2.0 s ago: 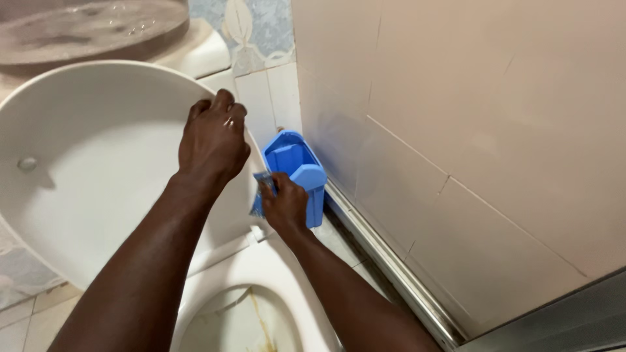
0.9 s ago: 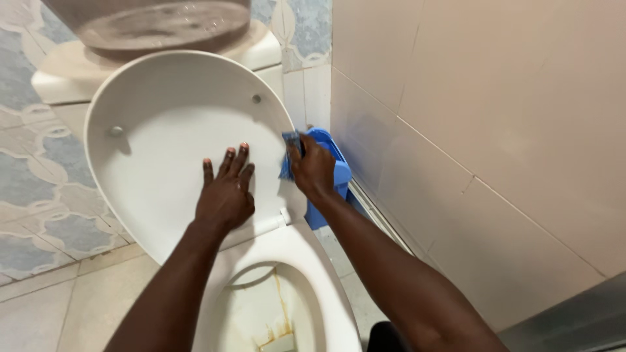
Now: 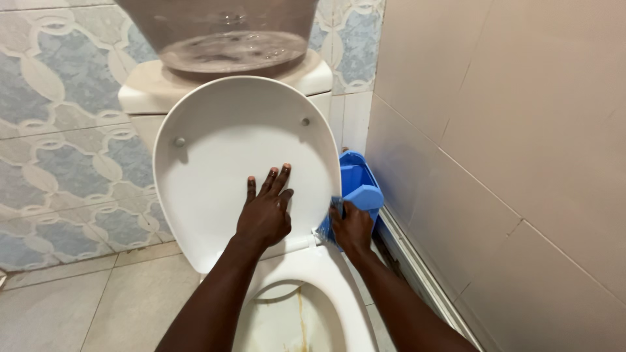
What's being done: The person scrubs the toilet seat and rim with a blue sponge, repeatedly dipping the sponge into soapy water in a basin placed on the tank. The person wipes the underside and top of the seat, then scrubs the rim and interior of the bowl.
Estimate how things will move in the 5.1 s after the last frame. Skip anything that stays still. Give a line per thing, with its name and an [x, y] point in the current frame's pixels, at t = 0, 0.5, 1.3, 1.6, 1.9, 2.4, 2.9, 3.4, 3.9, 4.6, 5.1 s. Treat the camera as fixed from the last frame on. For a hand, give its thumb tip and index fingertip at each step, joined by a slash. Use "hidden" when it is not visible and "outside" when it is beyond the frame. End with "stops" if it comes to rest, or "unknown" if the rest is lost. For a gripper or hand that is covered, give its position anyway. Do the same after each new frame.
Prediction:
blue sponge: [332, 215] [297, 146] [217, 154] [218, 207] [229, 239] [229, 262] [220, 238] [193, 176] [130, 44] outside [230, 14]
left hand: [279, 212]/[289, 193] [262, 216]/[269, 194] [245, 244]/[238, 210] [214, 238]/[215, 223] [223, 250]/[218, 238] [212, 251]/[217, 243] [206, 219]/[201, 208] [161, 165]/[160, 149] outside outside outside
right hand: [331, 211]/[337, 208] [307, 160]/[304, 139] [227, 173]/[207, 156] [222, 237]/[206, 214] [237, 251]/[240, 232] [235, 283]/[233, 278] [231, 228]/[234, 231] [202, 182]/[218, 168] [215, 55]/[247, 96] outside [229, 47]/[229, 32]

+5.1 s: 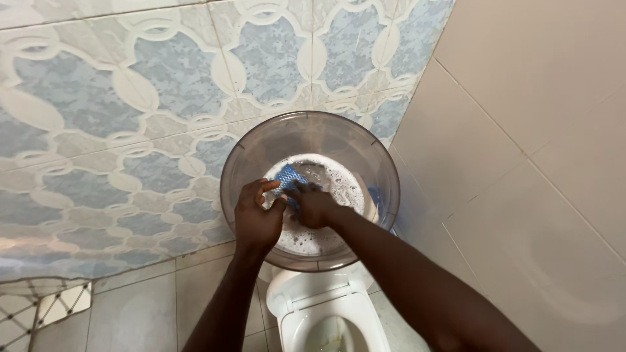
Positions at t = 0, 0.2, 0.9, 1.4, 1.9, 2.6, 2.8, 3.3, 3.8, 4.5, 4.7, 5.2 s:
blue sponge: [290, 179] [294, 182] [297, 225] [296, 190] [299, 209] [321, 317] [325, 305] [344, 307] [347, 299] [352, 316] [357, 335] [363, 351]
left hand: [282, 199]/[271, 181] [283, 195]/[274, 181] [282, 173]/[281, 182] [284, 176]/[283, 187] [272, 190]/[287, 194] [287, 294]/[304, 287] [313, 299]/[301, 286] [334, 332]/[322, 316] [347, 320]/[344, 308] [363, 331]/[355, 314] outside/[359, 334] outside
right hand: [295, 220]/[288, 190] [288, 223]/[281, 196] [288, 210]/[287, 205] [296, 224]/[289, 200] [302, 188]/[296, 199] [324, 322]/[316, 306] [334, 307]/[324, 297] [355, 321]/[344, 305] [345, 317]/[346, 295] [358, 338]/[356, 314] outside/[360, 333] outside/[362, 341]

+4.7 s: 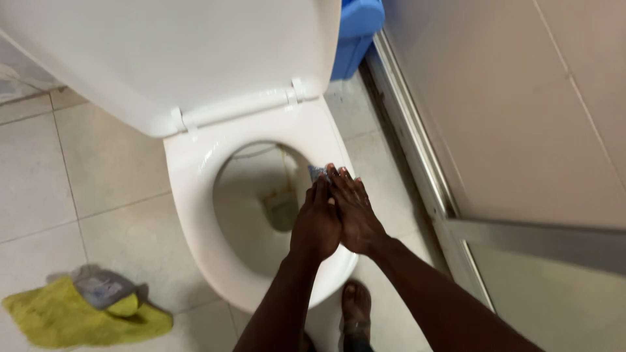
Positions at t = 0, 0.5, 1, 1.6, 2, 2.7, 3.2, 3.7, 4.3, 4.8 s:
blue sponge: [320, 175] [331, 197] [301, 271] [299, 270] [233, 273] [196, 244] [177, 167] [184, 207] [266, 137] [255, 140]
left hand: [334, 197]/[323, 173] [320, 250]/[305, 221] [267, 259]/[255, 235] [236, 292]/[215, 268] [221, 291]/[217, 267] [193, 288]/[190, 270] [206, 312]/[192, 271] [214, 313]/[197, 278] [218, 302]/[208, 277] [226, 292]/[225, 295]
right hand: [326, 205]/[325, 173] [341, 214]/[329, 184] [282, 293]/[292, 256] [307, 291]/[299, 268] [246, 311]/[234, 274] [213, 284]/[200, 245] [208, 182]/[178, 176] [192, 213]/[166, 202] [278, 154]/[259, 125] [279, 151]/[254, 127]

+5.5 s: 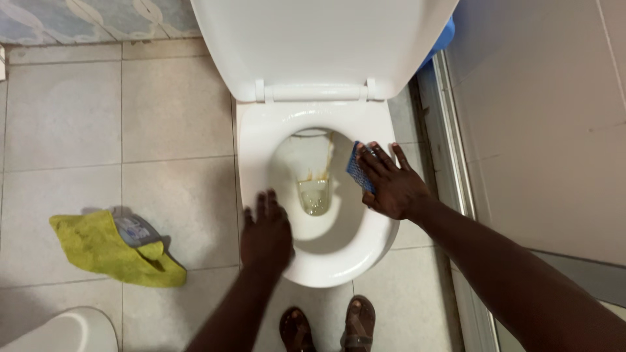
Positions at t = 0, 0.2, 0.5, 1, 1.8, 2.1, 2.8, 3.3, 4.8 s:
blue sponge: [363, 167] [360, 219] [311, 261] [307, 239] [349, 262] [321, 263] [369, 211] [380, 196] [262, 165]
left hand: [279, 236]/[275, 202] [289, 247]/[274, 201] [292, 247]/[277, 201] [298, 241]/[302, 227] [359, 262]/[340, 243] [346, 288]/[329, 251] [379, 246]/[378, 215] [389, 233]/[383, 200] [281, 187]/[258, 153]
right hand: [362, 193]/[363, 158] [360, 227]/[367, 211] [311, 260]/[321, 254] [292, 277]/[298, 249] [363, 252]/[360, 235] [370, 257]/[365, 240] [389, 240]/[379, 214] [391, 235]/[384, 203] [371, 182]/[365, 149]

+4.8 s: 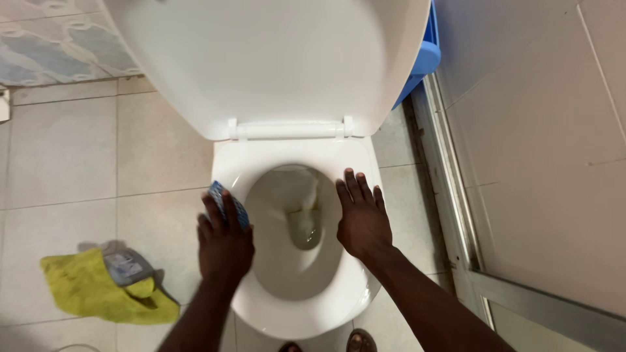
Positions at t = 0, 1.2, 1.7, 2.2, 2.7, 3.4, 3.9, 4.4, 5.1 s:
blue sponge: [228, 204] [273, 303] [230, 308] [191, 250] [163, 143] outside outside hidden hidden
white toilet seat ring: [295, 233] [282, 235] [255, 261] [255, 221] [247, 173] [255, 26] [269, 27] [256, 34] [268, 59]
left hand: [251, 227]/[223, 192] [277, 305]/[263, 299] [260, 326]/[239, 304] [200, 283]/[192, 217] [190, 215]/[181, 135] outside outside unknown
right hand: [349, 220]/[342, 183] outside/[295, 307] outside/[286, 273] [244, 283]/[285, 190] [253, 176]/[277, 99] outside outside outside unknown

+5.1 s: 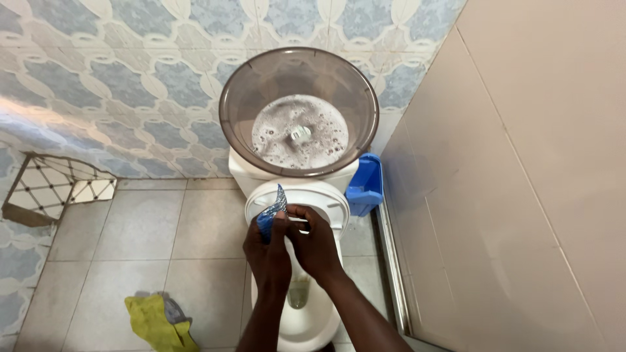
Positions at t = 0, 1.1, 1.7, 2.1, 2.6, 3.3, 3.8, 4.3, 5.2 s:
blue sponge: [273, 215] [313, 131] [298, 136] [303, 171] [304, 123] [320, 173] [321, 125] [310, 201] [328, 194]
left hand: [280, 213]/[282, 212] [275, 120]/[276, 115] [272, 126]/[275, 123] [295, 130]/[290, 123] [310, 152]/[309, 129] [334, 157]/[329, 145] [313, 123]/[322, 125] [307, 213]/[313, 205] [291, 194]/[298, 175]
right hand: [286, 221]/[287, 210] [295, 143]/[314, 123] [280, 160]/[285, 143] [283, 149]/[285, 146] [313, 148]/[315, 132] [332, 146]/[338, 145] [357, 126]/[354, 126] [308, 203]/[315, 192] [328, 202]/[328, 190]

